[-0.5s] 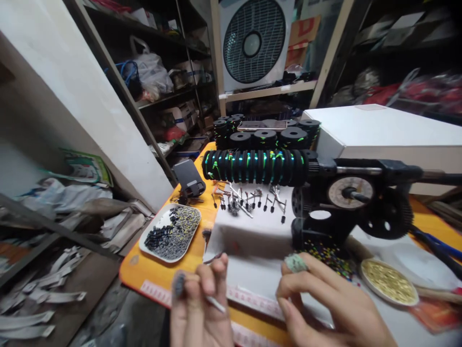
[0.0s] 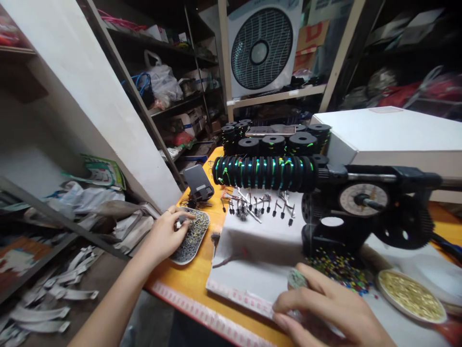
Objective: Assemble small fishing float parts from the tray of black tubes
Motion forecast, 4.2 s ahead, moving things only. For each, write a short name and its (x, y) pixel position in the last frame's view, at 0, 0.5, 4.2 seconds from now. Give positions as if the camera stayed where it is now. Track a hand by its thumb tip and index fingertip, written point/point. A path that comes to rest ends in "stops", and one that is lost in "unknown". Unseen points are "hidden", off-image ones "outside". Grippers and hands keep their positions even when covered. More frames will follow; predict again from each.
bunch of dark grey float parts: (178, 225) (177, 229) (236, 280)
bunch of pale green float parts: (303, 273) (300, 277) (290, 276)
left hand: (189, 221)/(194, 220) (196, 227)/(196, 231) (253, 277)/(246, 278)

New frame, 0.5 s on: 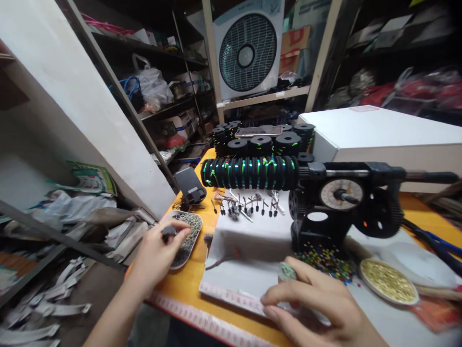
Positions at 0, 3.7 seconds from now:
bunch of dark grey float parts: (168, 233) (226, 281)
bunch of pale green float parts: (287, 273) (277, 272)
left hand: (188, 230)/(188, 234) (242, 276)/(237, 277)

